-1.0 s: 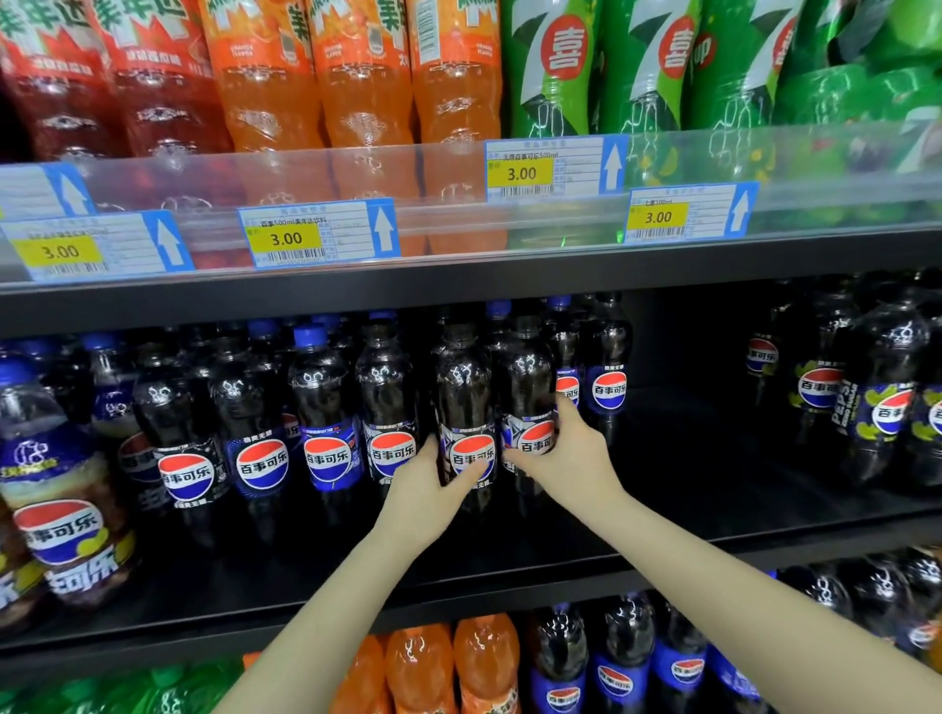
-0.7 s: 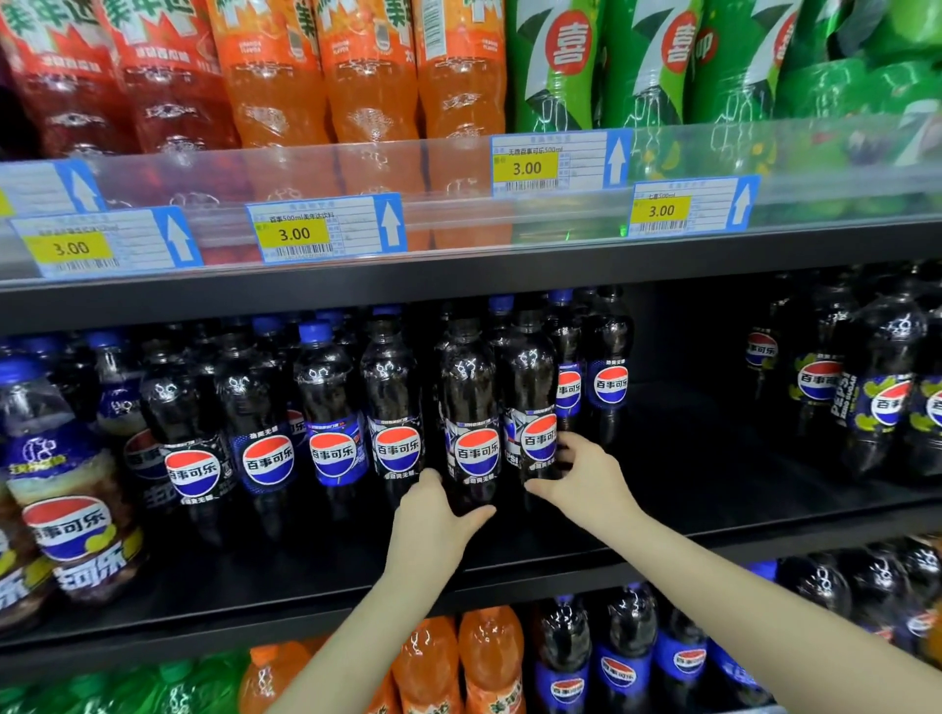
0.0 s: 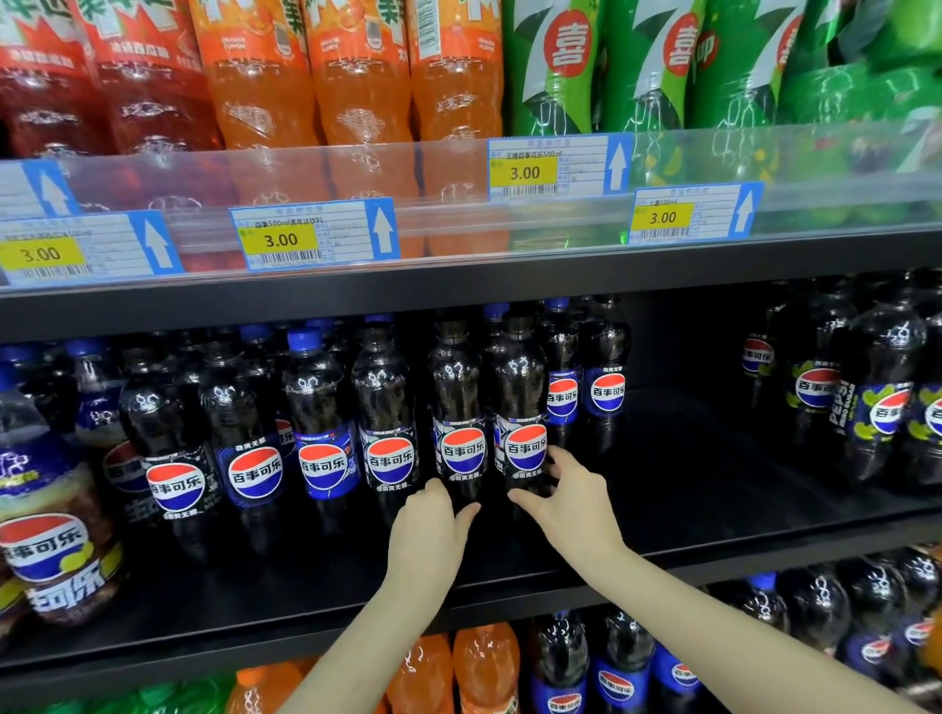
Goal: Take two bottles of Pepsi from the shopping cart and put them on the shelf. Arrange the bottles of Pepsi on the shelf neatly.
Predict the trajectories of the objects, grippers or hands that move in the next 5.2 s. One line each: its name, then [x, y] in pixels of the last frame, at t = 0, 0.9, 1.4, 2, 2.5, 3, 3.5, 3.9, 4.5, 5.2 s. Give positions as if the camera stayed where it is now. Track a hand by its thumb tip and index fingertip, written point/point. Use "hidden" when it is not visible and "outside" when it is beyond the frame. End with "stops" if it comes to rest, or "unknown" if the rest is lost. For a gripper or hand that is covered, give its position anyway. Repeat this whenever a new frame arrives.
left hand: [476, 492]/[446, 493] [486, 463]/[452, 452] [582, 428]/[541, 388] [845, 502]/[777, 467] [878, 562]/[825, 521] outside outside outside outside outside/[650, 713]
right hand: [512, 489]/[537, 442] [547, 454]/[565, 424] [688, 436]/[705, 396] outside/[915, 415] [916, 526]/[897, 489] outside/[836, 691] outside outside outside outside

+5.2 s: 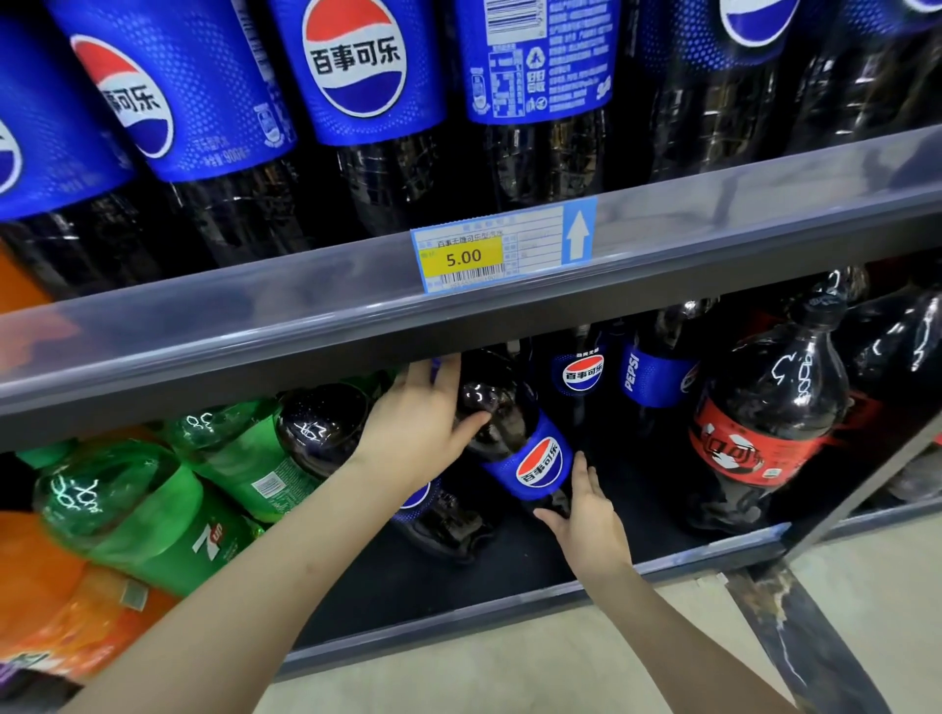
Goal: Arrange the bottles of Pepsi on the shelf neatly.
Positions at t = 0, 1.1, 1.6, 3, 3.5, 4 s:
large blue-label Pepsi bottle: [521, 443] [582, 443] [575, 440] stops
large dark-label Pepsi bottle: [386, 477] [386, 477] [384, 479] [403, 474] [423, 484] [449, 495]
left hand: [488, 403]/[451, 334] [587, 414]/[595, 328] [372, 440]/[342, 391] [366, 413]/[326, 360] [409, 425]/[371, 346] [441, 501]/[419, 399]
right hand: [537, 502]/[583, 444] [562, 512]/[603, 505] [473, 541]/[515, 507] [447, 547]/[488, 494] [453, 554]/[499, 511] [449, 564]/[489, 552]

